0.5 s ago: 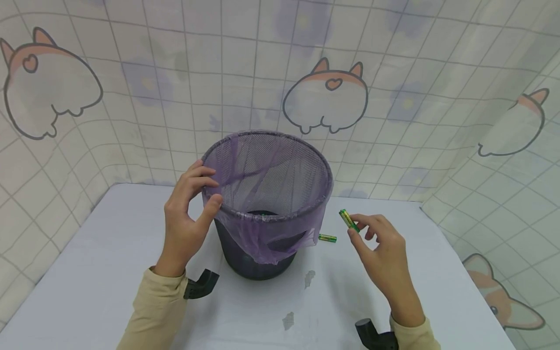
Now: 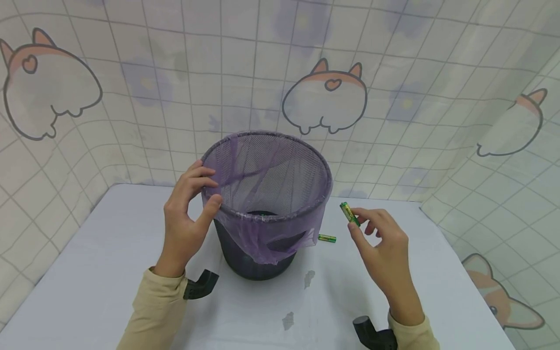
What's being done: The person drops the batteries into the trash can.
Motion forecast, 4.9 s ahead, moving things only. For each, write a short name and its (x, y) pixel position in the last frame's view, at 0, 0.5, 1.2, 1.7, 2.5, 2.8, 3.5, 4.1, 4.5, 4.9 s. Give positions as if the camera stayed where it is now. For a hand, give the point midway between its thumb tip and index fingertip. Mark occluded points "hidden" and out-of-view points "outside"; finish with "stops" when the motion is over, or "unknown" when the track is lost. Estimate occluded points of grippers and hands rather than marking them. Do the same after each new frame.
green and gold battery: (350, 214) (346, 206) (337, 198) (332, 193) hidden hidden hidden hidden hidden hidden
right hand: (348, 217) (346, 210) (337, 201) (333, 195) (330, 190) (334, 194) (337, 203) (334, 211) (333, 215) (331, 219)

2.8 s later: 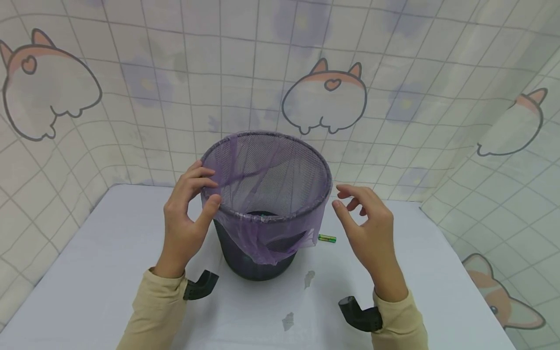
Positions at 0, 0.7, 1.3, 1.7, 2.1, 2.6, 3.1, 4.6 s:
right hand: (334, 194) (337, 203) (334, 211) (333, 216) (331, 219) (330, 224) (328, 228) (323, 235)

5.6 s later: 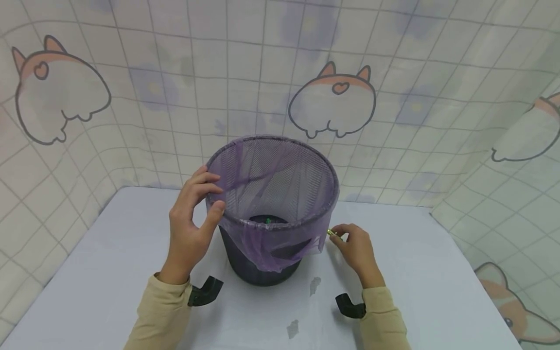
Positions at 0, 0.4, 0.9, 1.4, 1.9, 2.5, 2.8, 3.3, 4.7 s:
green and gold battery: (334, 235) (335, 227) (338, 220) (343, 215) (346, 212) (348, 207) (350, 206) (346, 201) (330, 196)
right hand: (329, 232) (333, 227) (336, 220) (341, 216) (345, 214) (348, 209) (349, 207) (345, 203) (325, 194)

